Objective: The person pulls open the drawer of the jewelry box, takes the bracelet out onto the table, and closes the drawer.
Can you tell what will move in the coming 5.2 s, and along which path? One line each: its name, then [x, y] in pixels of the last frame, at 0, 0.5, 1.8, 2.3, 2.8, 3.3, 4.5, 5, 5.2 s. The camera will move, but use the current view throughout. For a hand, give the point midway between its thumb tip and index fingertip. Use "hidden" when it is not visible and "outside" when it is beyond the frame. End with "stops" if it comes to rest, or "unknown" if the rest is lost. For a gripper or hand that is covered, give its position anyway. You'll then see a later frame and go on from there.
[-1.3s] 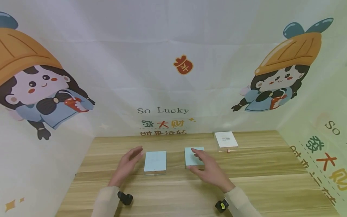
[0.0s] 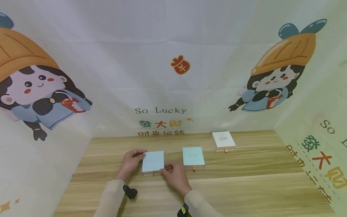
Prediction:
light blue jewelry box: [153, 163] [153, 163] [147, 176] [146, 180] [147, 181] [147, 181] stops
left hand: [143, 149] [143, 150] [137, 173] [136, 179] [137, 176] [148, 171] [153, 176] stops
right hand: [159, 164] [160, 166] [157, 164] [155, 166] [157, 164] [156, 173] [157, 176] [161, 176] [162, 176]

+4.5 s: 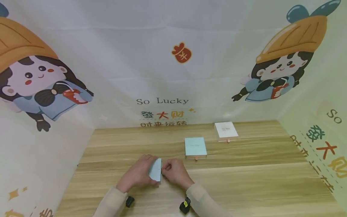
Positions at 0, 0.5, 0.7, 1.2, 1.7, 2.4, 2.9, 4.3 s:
light blue jewelry box: [151, 171] [151, 171] [152, 171] [154, 171] [156, 171] [158, 171] stops
pale translucent bangle bracelet: hidden hidden [162, 170] [162, 169] [164, 169] [168, 169] stops
right hand: [159, 167] [164, 167] [165, 167] [168, 166] [171, 167] [178, 167] [180, 166] [168, 166]

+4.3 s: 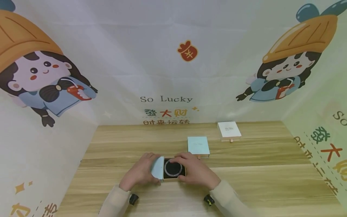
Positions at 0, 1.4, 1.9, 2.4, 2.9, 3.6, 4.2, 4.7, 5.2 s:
pale translucent bangle bracelet: [173, 168] [172, 168] [171, 167] [171, 164] [184, 155] [224, 144] [251, 155] [255, 160] [255, 160]
right hand: [170, 164] [166, 167] [165, 166] [164, 163] [176, 152] [212, 141] [237, 149] [240, 154] [239, 154]

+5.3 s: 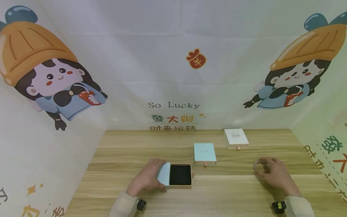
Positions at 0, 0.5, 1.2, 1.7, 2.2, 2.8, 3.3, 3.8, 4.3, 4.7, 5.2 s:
right hand: [247, 161] [239, 157] [217, 156] [200, 164] [190, 168] [187, 170] [187, 171] [185, 172] [183, 172] [180, 172] [178, 172]

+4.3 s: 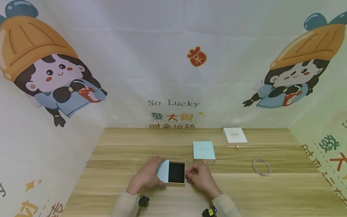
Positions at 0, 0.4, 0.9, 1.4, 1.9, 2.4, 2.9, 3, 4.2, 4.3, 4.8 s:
light blue jewelry box: [165, 172] [163, 173] [163, 172] [160, 173] [158, 172] [158, 173] [157, 173] [158, 172] [158, 170] stops
left hand: [163, 168] [163, 168] [164, 167] [163, 168] [163, 168] [163, 167] [151, 162] [150, 167] [147, 167] [146, 166] [146, 157]
right hand: [182, 170] [179, 169] [177, 170] [172, 169] [166, 169] [166, 169] [168, 161] [166, 160] [164, 166] [164, 166] [163, 170]

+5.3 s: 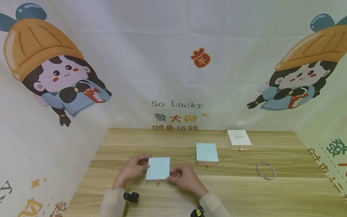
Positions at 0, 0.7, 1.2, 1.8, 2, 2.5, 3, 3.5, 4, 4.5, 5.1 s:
mint blue jewelry box: [207, 154] [207, 154] [207, 154] [207, 154] [207, 154] [207, 154] [203, 155] [199, 160] [194, 166] stops
left hand: [148, 157] [162, 144] [187, 139] [195, 140] [195, 142] [194, 143] [190, 147] [187, 156] [184, 164] [183, 167] [190, 161]
right hand: [165, 172] [178, 160] [196, 153] [208, 151] [207, 153] [207, 154] [206, 154] [203, 153] [197, 154] stops

